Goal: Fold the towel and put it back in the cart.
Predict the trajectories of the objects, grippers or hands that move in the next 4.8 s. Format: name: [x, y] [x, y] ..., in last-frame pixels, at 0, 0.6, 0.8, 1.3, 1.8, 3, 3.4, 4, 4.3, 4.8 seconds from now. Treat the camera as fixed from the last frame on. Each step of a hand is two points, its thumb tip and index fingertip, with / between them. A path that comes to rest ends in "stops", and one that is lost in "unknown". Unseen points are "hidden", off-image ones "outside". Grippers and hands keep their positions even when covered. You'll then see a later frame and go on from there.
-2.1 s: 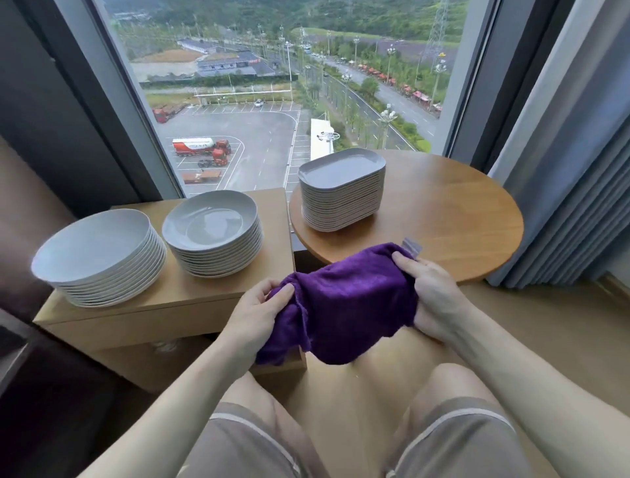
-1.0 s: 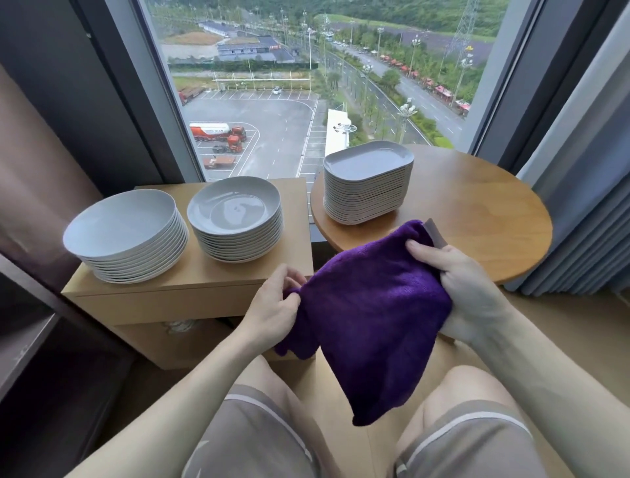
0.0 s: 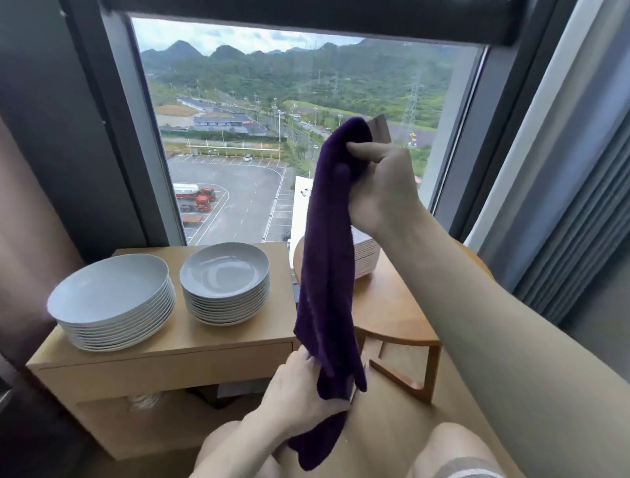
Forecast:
purple towel: [328, 281] [322, 345] [313, 352] [316, 354] [346, 362] [325, 287] [335, 259] [281, 28] outside [150, 51]
left hand: [354, 406]/[340, 359] [324, 299]/[335, 286] [305, 323]/[332, 299] [284, 326]/[311, 316] [239, 318]/[246, 316] [237, 238]/[238, 235] unknown
right hand: [341, 151]/[338, 143] [342, 277]/[344, 244] [349, 318]/[352, 314] [368, 307]/[354, 304] [420, 292]/[428, 289] [417, 268]/[427, 272] [383, 238]/[387, 243] outside/[281, 27] outside [219, 57]/[222, 52]

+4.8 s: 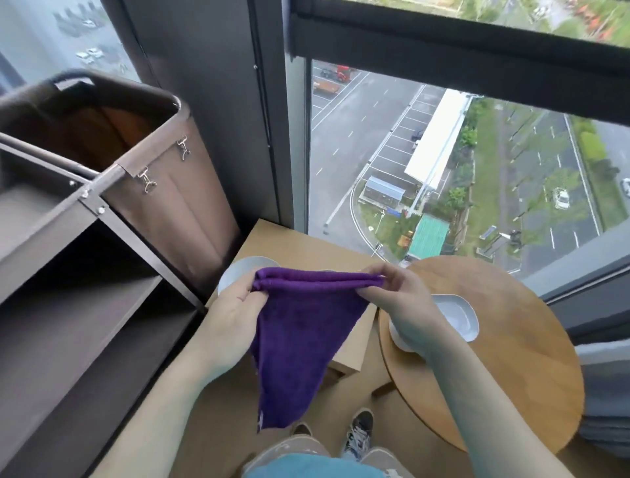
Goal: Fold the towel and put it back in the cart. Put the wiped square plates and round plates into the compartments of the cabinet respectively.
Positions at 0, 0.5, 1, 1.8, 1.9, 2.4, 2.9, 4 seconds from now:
purple towel: [300, 330] [371, 170] [345, 291] [132, 201] [70, 175] outside [1, 217] hidden
left hand: [261, 285]/[293, 276] [362, 183]/[347, 195] [311, 284]/[316, 284] [97, 204]/[91, 208] [16, 172]/[22, 185] outside outside [374, 341]/[375, 322]
right hand: [355, 292]/[360, 281] [396, 209]/[380, 203] [371, 261]/[372, 257] [160, 169]/[159, 166] [92, 136]/[86, 136] outside [1, 229]/outside [440, 353]/[443, 340]

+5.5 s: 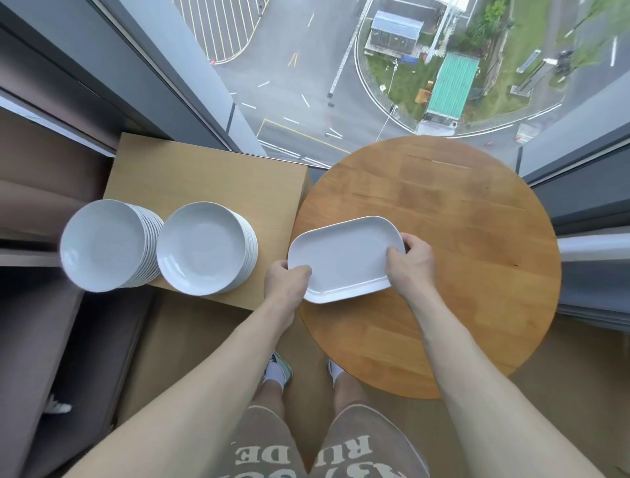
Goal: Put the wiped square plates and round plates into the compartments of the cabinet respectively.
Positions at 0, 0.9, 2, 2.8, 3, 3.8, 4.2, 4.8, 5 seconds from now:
stack of white rectangular plates: [346, 259] [85, 364] outside outside outside outside stops
left hand: [305, 271]/[304, 268] [59, 371]/[73, 361] outside outside outside [143, 317]/[147, 314] [287, 278]/[279, 265] [303, 275]/[308, 272] [300, 275]/[299, 273]
right hand: [393, 251]/[383, 246] [119, 329]/[127, 317] outside outside outside [201, 285]/[202, 293] [367, 275]/[376, 258] [384, 259]/[384, 251] [384, 260]/[386, 250]

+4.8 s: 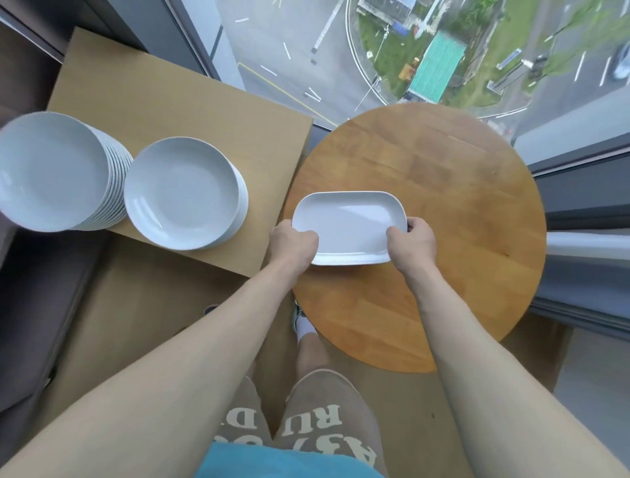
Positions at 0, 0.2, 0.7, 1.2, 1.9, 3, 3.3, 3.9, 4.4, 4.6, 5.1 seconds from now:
stack of white rectangular plates: [349, 228] [348, 230] [324, 266] [96, 301] outside outside outside outside stops
left hand: [308, 239]/[311, 237] [307, 239]/[299, 237] [275, 277]/[278, 264] [28, 301]/[46, 292] outside outside outside outside [222, 299]/[205, 252] [316, 261]/[282, 226] [314, 240]/[292, 237]
right hand: [395, 233]/[394, 224] [396, 234]/[396, 223] [375, 261]/[374, 237] [170, 311]/[152, 290] outside outside outside outside [300, 286]/[310, 249] [355, 268]/[388, 227] [368, 235]/[374, 234]

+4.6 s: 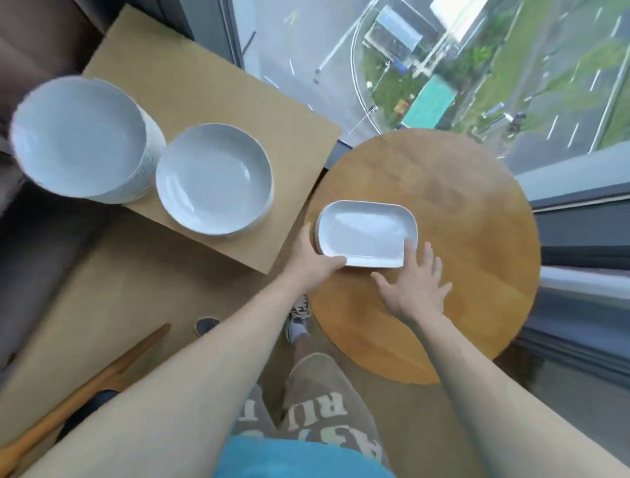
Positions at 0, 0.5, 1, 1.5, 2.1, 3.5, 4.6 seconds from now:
stack of white rectangular plates: [366, 234] [363, 240] [224, 252] outside outside outside outside
left hand: [343, 261]/[310, 223] [335, 243]/[311, 238] [174, 248]/[167, 226] outside outside outside outside
right hand: [375, 273]/[409, 238] [385, 244]/[389, 245] [257, 264]/[272, 238] outside outside outside outside

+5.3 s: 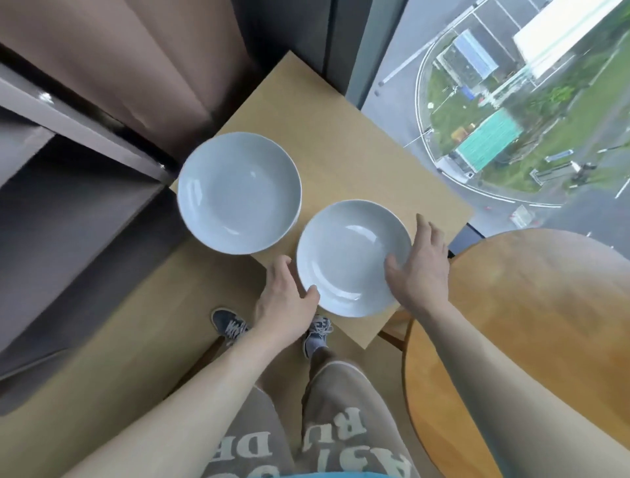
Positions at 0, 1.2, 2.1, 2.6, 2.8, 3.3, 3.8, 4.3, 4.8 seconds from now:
stack of white round plates: [353, 257] [355, 257] [353, 258] [356, 262] [363, 279] [264, 345] [84, 323] [94, 242] [69, 201]
left hand: [315, 285]/[291, 262] [320, 272]/[301, 268] [326, 276]/[309, 266] [329, 282]/[320, 269] [332, 297]/[324, 283] [216, 373]/[221, 341] [47, 362]/[52, 346] [65, 272]/[68, 269] [44, 227]/[44, 226]
right hand: [391, 256]/[420, 216] [393, 248]/[401, 239] [378, 251]/[394, 232] [382, 265]/[384, 248] [388, 282]/[390, 263] [290, 331]/[296, 295] [94, 302]/[109, 268] [116, 237]/[126, 225] [96, 192]/[103, 181]

